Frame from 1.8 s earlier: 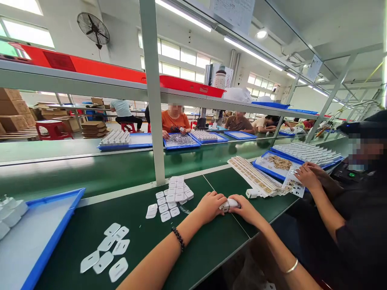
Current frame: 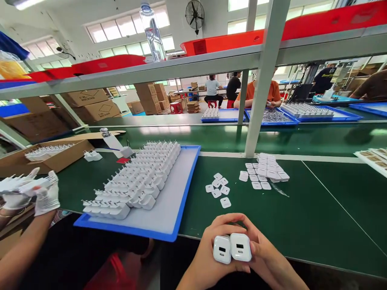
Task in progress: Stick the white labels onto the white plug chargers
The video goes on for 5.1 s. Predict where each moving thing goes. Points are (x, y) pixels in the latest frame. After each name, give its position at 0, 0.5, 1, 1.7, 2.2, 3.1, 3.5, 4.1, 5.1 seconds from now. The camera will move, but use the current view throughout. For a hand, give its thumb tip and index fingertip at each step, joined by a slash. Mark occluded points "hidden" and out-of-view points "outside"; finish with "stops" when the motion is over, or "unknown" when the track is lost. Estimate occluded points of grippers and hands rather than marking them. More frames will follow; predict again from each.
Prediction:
white plug charger: (222, 249) (202, 233) (202, 234) (217, 243) (218, 245) (220, 245) (215, 243) (214, 231) (222, 236)
white plug charger: (241, 246) (216, 227) (216, 227) (229, 227) (229, 229) (232, 230) (227, 231) (224, 218) (229, 217)
white square label: (226, 202) (224, 203) (230, 202) (231, 228) (230, 229) (232, 229) (228, 232) (224, 218) (230, 218)
white square label: (225, 190) (225, 190) (225, 190) (225, 190) (225, 190) (225, 190) (225, 190) (225, 191) (224, 233)
left hand: (258, 281)/(247, 235) (228, 247)/(222, 224) (227, 239)/(218, 222) (226, 231)/(226, 217) (224, 232)/(227, 219) (235, 236)/(230, 219) (236, 240)/(228, 221) (227, 223)/(222, 209) (228, 225)/(229, 212)
right hand: (250, 246)/(232, 222) (229, 206)/(225, 200) (224, 203)/(234, 203) (234, 226)/(241, 244) (233, 226)/(243, 248) (227, 230)/(248, 246) (227, 197)/(231, 202) (221, 189)/(225, 192) (222, 230)/(234, 251)

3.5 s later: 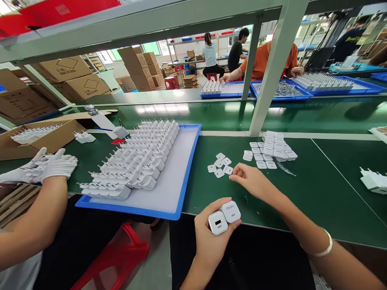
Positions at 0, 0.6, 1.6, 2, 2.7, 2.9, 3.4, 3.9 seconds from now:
white plug charger: (218, 222) (217, 211) (225, 217) (225, 218) (225, 218) (225, 218) (225, 216) (223, 215)
white plug charger: (231, 212) (227, 199) (233, 199) stops
white square label: (231, 212) (227, 199) (234, 199) (232, 199) (231, 200) (231, 200) (233, 200) (233, 202)
white square label: (228, 170) (227, 171) (230, 217) (229, 218) (227, 218) (227, 217) (226, 215) (224, 214)
left hand: (239, 219)/(231, 202) (230, 203)/(225, 190) (232, 206)/(233, 194) (229, 205)/(232, 195) (227, 205)/(231, 196) (227, 205)/(231, 196) (226, 208)/(231, 195) (226, 211)/(230, 194)
right hand: (229, 177)/(234, 182) (222, 169)/(227, 172) (227, 214)/(238, 232) (228, 212)/(240, 233) (223, 213)/(237, 233) (222, 213)/(236, 232) (222, 213)/(234, 231) (223, 214)/(241, 233)

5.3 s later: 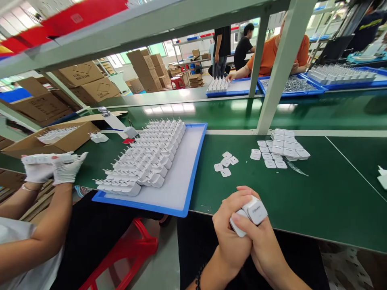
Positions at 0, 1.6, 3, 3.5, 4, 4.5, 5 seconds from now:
white plug charger: hidden hidden outside (351, 169) (223, 204) (213, 203) (212, 197)
white plug charger: hidden hidden outside (370, 174) (233, 195) (224, 195) (223, 189)
white square label: (227, 155) (227, 155) (227, 155) (227, 155) (227, 155) (227, 156) (239, 166)
right hand: (233, 213)/(238, 192) (211, 233)/(205, 231) (370, 172)/(371, 162) (342, 171)/(355, 173) (239, 180)/(235, 172) (225, 156)/(223, 153) (234, 152)/(231, 154)

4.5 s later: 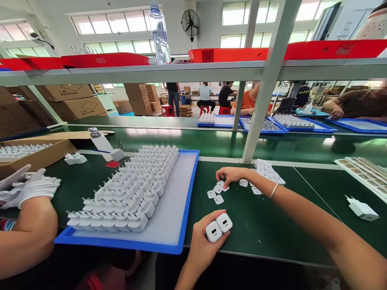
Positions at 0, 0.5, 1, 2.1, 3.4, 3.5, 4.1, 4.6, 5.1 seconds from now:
white plug charger: (213, 231) (212, 225) (227, 228) (238, 234) (240, 239) (240, 240) (240, 241) (239, 240) (235, 236)
white plug charger: (224, 222) (222, 216) (236, 218) (245, 220) (249, 226) (249, 226) (251, 228) (248, 226) (245, 224)
white square label: (221, 183) (234, 193) (256, 210) (254, 224) (255, 231) (254, 231) (252, 229) (248, 227) (244, 225)
left hand: (228, 231)/(227, 213) (227, 226)/(223, 209) (239, 226)/(235, 209) (244, 231)/(243, 210) (243, 235)/(251, 218) (241, 235)/(250, 217) (243, 236)/(250, 218) (241, 234)/(247, 217) (247, 234)/(244, 216)
right hand: (218, 183)/(217, 180) (228, 179)/(224, 181) (250, 207)/(250, 205) (253, 229)/(265, 235) (250, 227)/(269, 240) (248, 224)/(267, 239) (247, 224)/(265, 241) (243, 224)/(259, 238) (239, 221)/(257, 234)

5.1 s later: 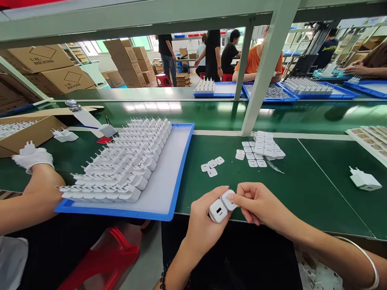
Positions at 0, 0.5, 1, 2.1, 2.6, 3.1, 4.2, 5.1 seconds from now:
white plug charger: (218, 211) (215, 208) (212, 208) (205, 208) (208, 207) (224, 205) stops
white plug charger: (229, 200) (227, 199) (225, 200) (217, 200) (218, 196) (232, 192) stops
white square label: (230, 200) (226, 199) (225, 200) (217, 200) (219, 196) (233, 191) stops
white square label: (205, 168) (205, 168) (205, 168) (203, 168) (220, 172) (240, 202) (228, 208) (226, 207)
left hand: (233, 207)/(231, 191) (231, 210)/(228, 192) (231, 208)/(229, 193) (220, 210)/(220, 192) (220, 201)/(218, 185) (233, 200)/(231, 182) (226, 199)/(229, 183) (226, 198)/(228, 182)
right hand: (225, 196)/(242, 207) (222, 195)/(243, 206) (216, 208)/(239, 204) (199, 167)/(202, 166) (221, 174)/(221, 167) (239, 202)/(247, 212) (228, 202)/(243, 217) (224, 204)/(239, 218)

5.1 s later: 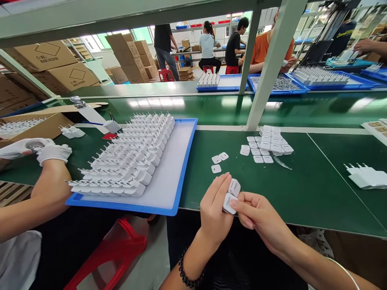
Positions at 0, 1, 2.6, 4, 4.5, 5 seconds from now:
white plug charger: (229, 203) (224, 199) (205, 213) hidden hidden hidden
white plug charger: (234, 188) (235, 188) (212, 199) hidden hidden hidden
left hand: (230, 194)/(233, 178) (234, 198)/(235, 179) (203, 203)/(212, 187) (171, 137)/(176, 131) (195, 129)/(192, 122) (188, 138)/(187, 132)
right hand: (228, 200)/(244, 215) (231, 201)/(239, 221) (214, 217)/(219, 230) (217, 214)/(223, 223) (220, 209)/(223, 218) (219, 212)/(223, 222)

